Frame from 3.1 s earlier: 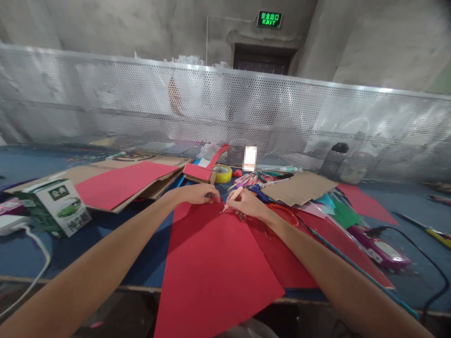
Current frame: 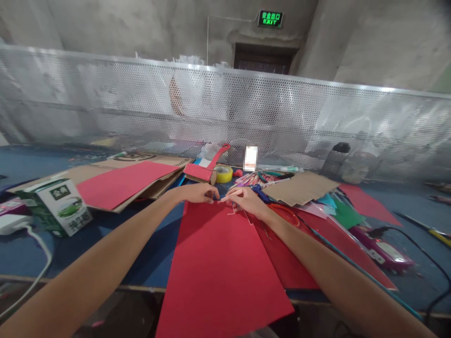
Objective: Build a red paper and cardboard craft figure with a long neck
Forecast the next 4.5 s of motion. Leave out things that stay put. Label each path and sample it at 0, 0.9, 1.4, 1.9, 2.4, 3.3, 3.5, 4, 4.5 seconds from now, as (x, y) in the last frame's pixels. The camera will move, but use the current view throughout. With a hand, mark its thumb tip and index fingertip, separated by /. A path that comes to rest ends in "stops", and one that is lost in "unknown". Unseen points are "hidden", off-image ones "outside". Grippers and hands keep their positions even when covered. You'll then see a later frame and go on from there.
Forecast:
pink marker pen: (232, 195) (230, 198) (230, 200) (230, 203) (230, 203) (230, 203) (230, 204) (230, 204) (236, 202)
right hand: (229, 198)/(227, 199) (229, 199)/(228, 201) (230, 200)/(229, 203) (230, 201)/(229, 204) (231, 201)/(230, 205) (231, 201)/(230, 206) (231, 202)/(230, 206) (232, 201)/(232, 206) (236, 199)/(237, 205)

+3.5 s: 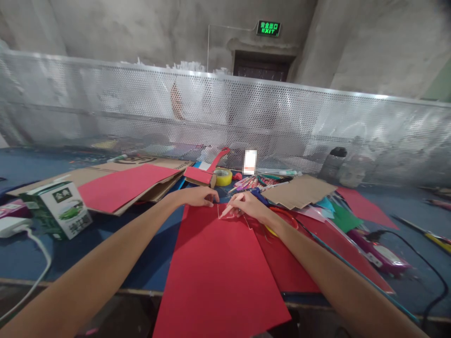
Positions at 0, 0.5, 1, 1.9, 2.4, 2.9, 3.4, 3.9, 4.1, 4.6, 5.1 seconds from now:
red paper sheet with notched corner: (218, 269) (218, 268) (218, 268) (218, 269) (218, 268) (219, 267) (213, 256) (244, 173) (248, 171) stops
pink marker pen: (230, 207) (230, 208) (236, 206) (230, 207) (232, 207) (242, 186) (235, 199) (227, 214) stops
left hand: (212, 205)/(217, 203) (212, 205)/(217, 203) (212, 205)/(217, 203) (212, 206)/(218, 204) (212, 206)/(217, 204) (212, 206)/(216, 203) (216, 189)/(212, 190) (207, 169)/(202, 172) (215, 174)/(209, 172) (223, 188)/(225, 187) (229, 192)/(230, 188)
right hand: (231, 205)/(230, 209) (232, 204)/(232, 210) (236, 203)/(237, 209) (231, 205)/(227, 212) (232, 205)/(232, 210) (242, 186)/(237, 186) (236, 217)/(228, 211) (244, 215)/(235, 205) (245, 184)/(240, 184) (256, 178)/(255, 170) (256, 177)/(256, 167)

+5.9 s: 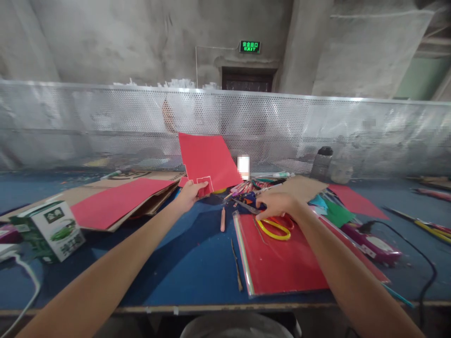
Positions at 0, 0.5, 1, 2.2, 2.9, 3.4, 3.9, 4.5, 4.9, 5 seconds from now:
red paper sheet with notched corner: (209, 163) (202, 160) (197, 158) (185, 155) (190, 151) stops
scissors with yellow and red handles: (262, 218) (262, 216) (246, 196) (239, 200) stops
left hand: (210, 183)/(208, 180) (207, 180)/(205, 178) (205, 177)/(202, 176) (204, 174)/(202, 173) (207, 174)/(207, 173) stops
right hand: (257, 219)/(260, 211) (269, 224)/(260, 212) (240, 202)/(243, 198) (236, 202)/(243, 209) (231, 200)/(241, 207) unknown

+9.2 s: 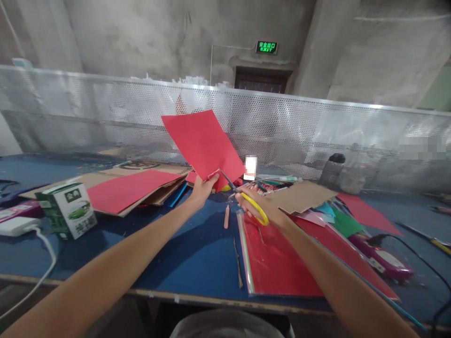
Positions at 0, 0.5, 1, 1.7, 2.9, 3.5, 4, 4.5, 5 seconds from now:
red paper sheet with notched corner: (203, 147) (202, 147) (203, 150) (222, 171) (226, 186) stops
scissors with yellow and red handles: (243, 196) (243, 196) (249, 197) (258, 199) (255, 201) (256, 201) (255, 199) stops
left hand: (220, 174)/(216, 170) (220, 173)/(216, 169) (222, 175)/(218, 171) (221, 183)/(222, 182) (223, 191)/(226, 186) (223, 190)/(225, 183) (221, 188)/(224, 185) (220, 187)/(221, 182) (222, 190)/(225, 183)

